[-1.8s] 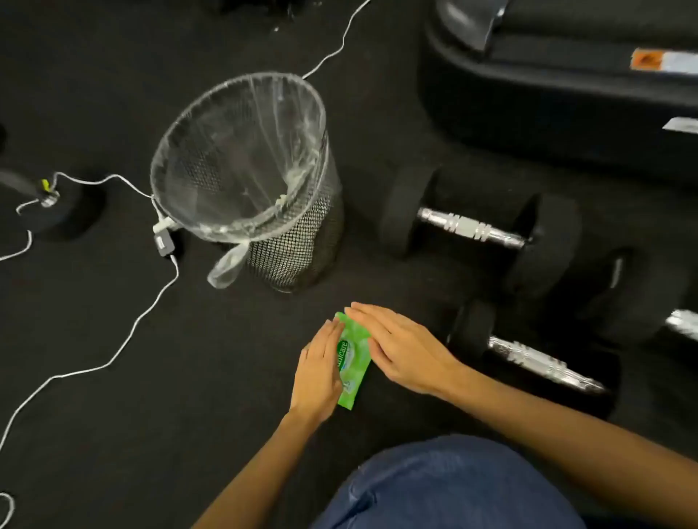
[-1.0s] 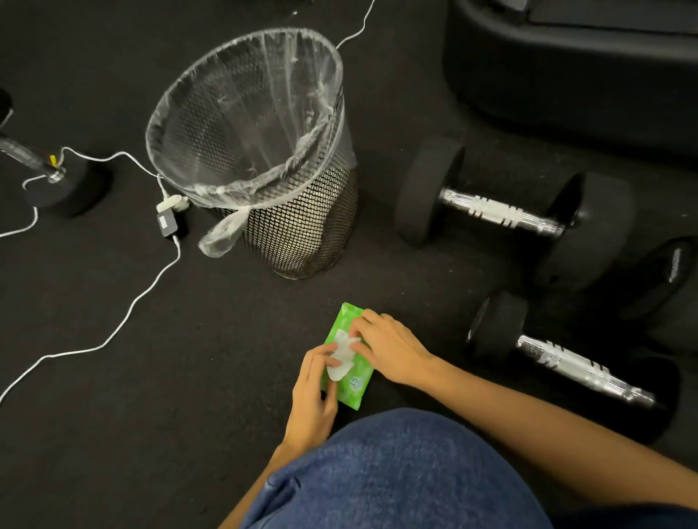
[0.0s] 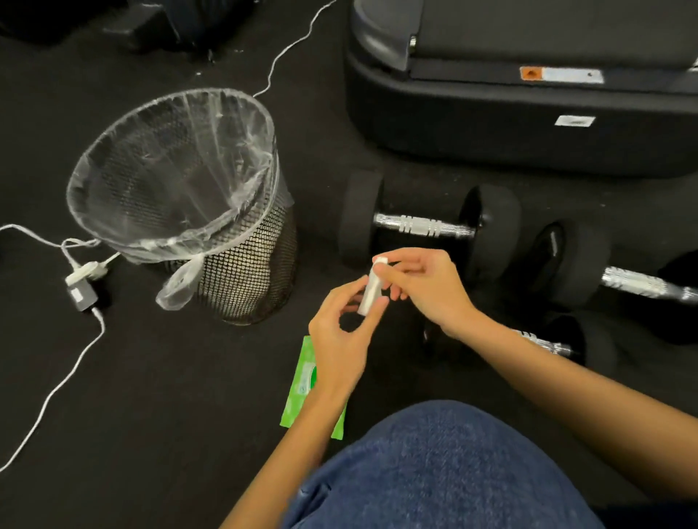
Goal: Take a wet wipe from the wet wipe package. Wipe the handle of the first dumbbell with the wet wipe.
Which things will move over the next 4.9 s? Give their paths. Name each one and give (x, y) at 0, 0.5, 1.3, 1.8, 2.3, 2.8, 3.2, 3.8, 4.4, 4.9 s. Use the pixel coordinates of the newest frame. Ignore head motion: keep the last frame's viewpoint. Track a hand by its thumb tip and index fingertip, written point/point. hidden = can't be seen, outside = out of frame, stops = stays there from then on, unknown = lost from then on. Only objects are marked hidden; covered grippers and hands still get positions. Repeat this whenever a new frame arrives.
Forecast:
white wet wipe: (372, 288) (404, 276) (388, 190) (391, 225) (390, 220) (385, 225) (396, 225) (383, 213) (388, 217) (381, 215)
left hand: (380, 299)/(369, 276) (390, 275)/(390, 269) (374, 195)/(364, 169) stops
right hand: (378, 266)/(375, 261) (403, 264)/(400, 267) (393, 191)/(382, 184) (399, 233)/(390, 211) (400, 223)/(395, 195) (396, 235)/(386, 200) (405, 243)/(395, 209) (390, 225)/(387, 213) (396, 229)/(396, 201) (388, 233)/(385, 205)

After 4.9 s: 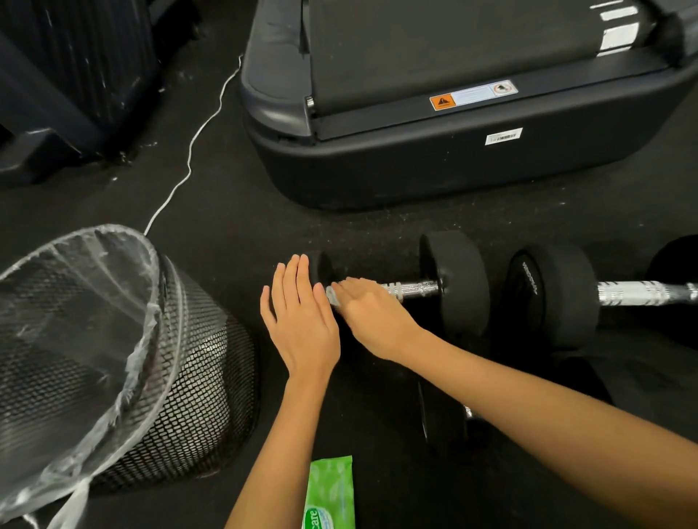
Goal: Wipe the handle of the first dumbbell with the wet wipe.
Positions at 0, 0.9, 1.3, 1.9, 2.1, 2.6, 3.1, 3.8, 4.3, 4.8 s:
white wet wipe: (333, 294) (337, 302) (341, 302) (337, 301) (337, 301) (340, 299) (334, 293) (342, 306) (345, 304) (349, 307)
right hand: (346, 313)/(334, 282) (347, 315)/(329, 282) (351, 304)/(333, 278) (354, 310)/(330, 278) (357, 310)/(330, 281) (358, 303)/(343, 284) (355, 298)/(340, 288) (364, 313)/(333, 292) (363, 316)/(337, 293) (356, 316)/(339, 291)

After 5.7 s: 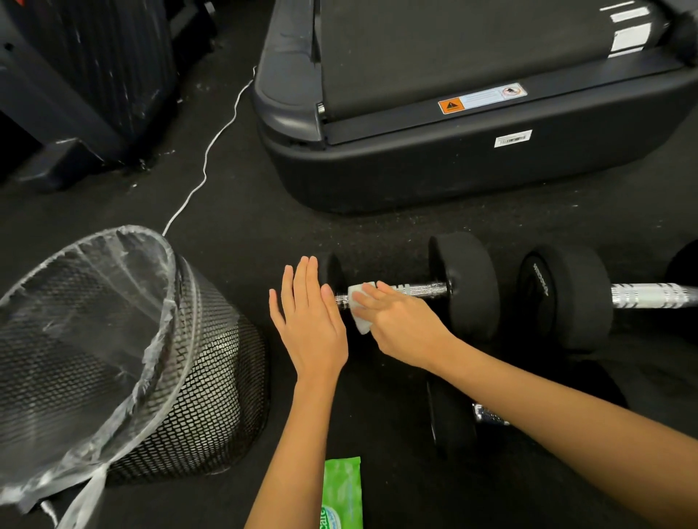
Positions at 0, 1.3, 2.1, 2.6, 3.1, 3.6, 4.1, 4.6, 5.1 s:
white wet wipe: (360, 307) (356, 307) (397, 308) (374, 272) (400, 281) (423, 288) stops
left hand: (319, 287)/(308, 262) (320, 288)/(308, 263) (374, 315)/(356, 278) (376, 289)/(376, 274) (403, 296)/(401, 268) (406, 323)/(416, 280) (410, 316)/(420, 273) (413, 301)/(419, 267) (424, 307)/(421, 280)
right hand: (372, 319)/(348, 297) (378, 314)/(348, 296) (405, 303)/(384, 297) (456, 264)/(456, 229) (439, 279)/(461, 232) stops

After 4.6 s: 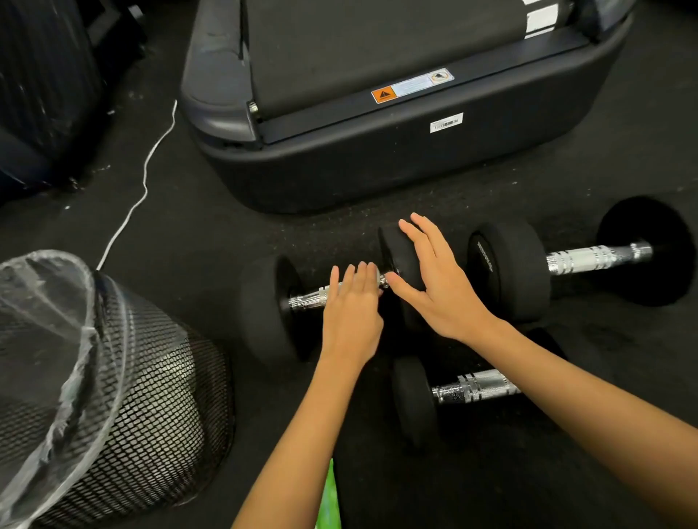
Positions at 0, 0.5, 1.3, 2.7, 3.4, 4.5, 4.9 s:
left hand: (368, 293)/(370, 259) (378, 298)/(374, 271) (366, 285)/(378, 279) (365, 295)/(378, 267) (353, 313)/(373, 276) (366, 298)/(376, 270) (370, 279)/(376, 272)

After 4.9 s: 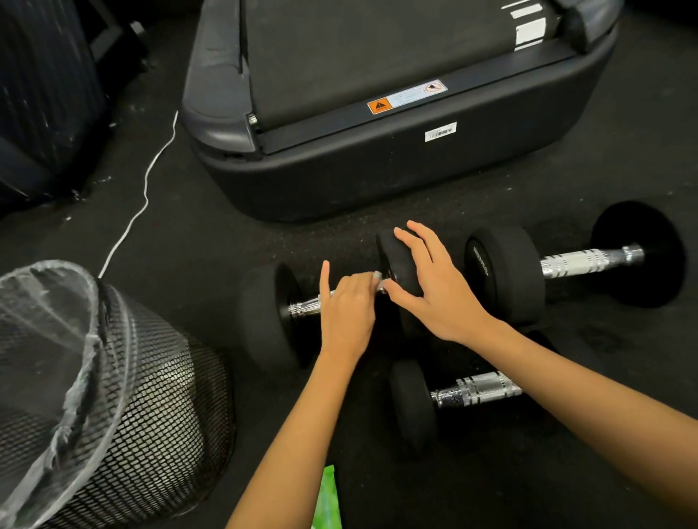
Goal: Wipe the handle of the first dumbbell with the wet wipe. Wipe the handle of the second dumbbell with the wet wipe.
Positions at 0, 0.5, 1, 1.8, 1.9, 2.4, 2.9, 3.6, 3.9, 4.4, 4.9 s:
white wet wipe: (376, 280) (371, 288) (368, 282) (375, 284) (376, 291) (381, 286) (381, 284) (388, 328) (414, 354) (470, 358) (462, 412)
left hand: (369, 285)/(374, 278) (376, 291)/(382, 267) (378, 275)/(381, 266) (367, 297)/(372, 274) (363, 308)/(371, 277) (364, 307)/(373, 276) (368, 307)/(375, 275) (379, 345)/(392, 315) (413, 364)/(428, 339) (461, 394)/(412, 328) (465, 445)/(415, 345)
right hand: (386, 281)/(398, 230) (387, 282)/(400, 231) (386, 283)/(400, 231) (386, 280)/(400, 230) (385, 280)/(399, 231) (385, 279)/(400, 229) (383, 278)/(399, 230) (430, 302)/(419, 303) (444, 339)/(422, 335) (475, 358)/(472, 351) (484, 438)/(447, 396)

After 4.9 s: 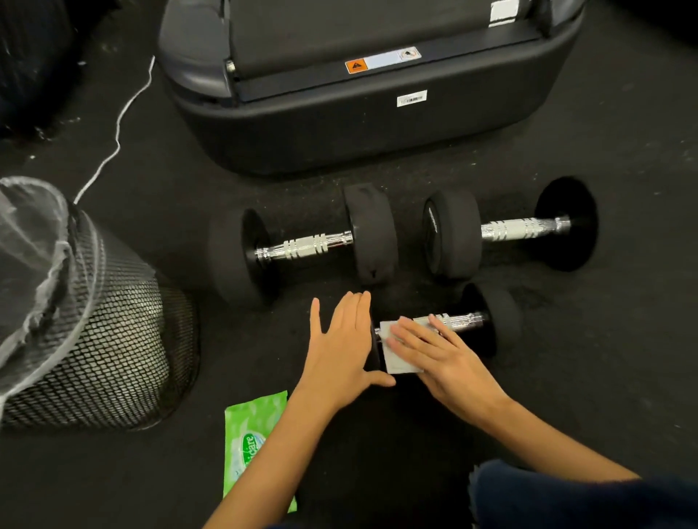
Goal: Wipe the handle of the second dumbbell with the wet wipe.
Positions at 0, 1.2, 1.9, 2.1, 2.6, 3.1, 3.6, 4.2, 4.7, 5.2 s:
white wet wipe: (401, 348) (396, 338) (401, 322) (391, 334) (396, 325) (400, 333) (391, 343) (389, 332) (400, 337) (394, 333)
left hand: (399, 372)/(365, 287) (389, 363)/(371, 293) (388, 363)/(370, 293) (389, 363)/(370, 293) (386, 364)/(373, 292) (388, 364)/(373, 293) (390, 362)/(373, 293) (385, 361)/(361, 307) stops
right hand: (418, 370)/(390, 333) (410, 357)/(388, 330) (405, 321)/(392, 321) (405, 349)/(383, 326) (397, 328)/(381, 316) (409, 349)/(393, 323) (401, 367)/(386, 331) (394, 349)/(382, 318) (408, 352)/(389, 328) (398, 343)/(378, 325)

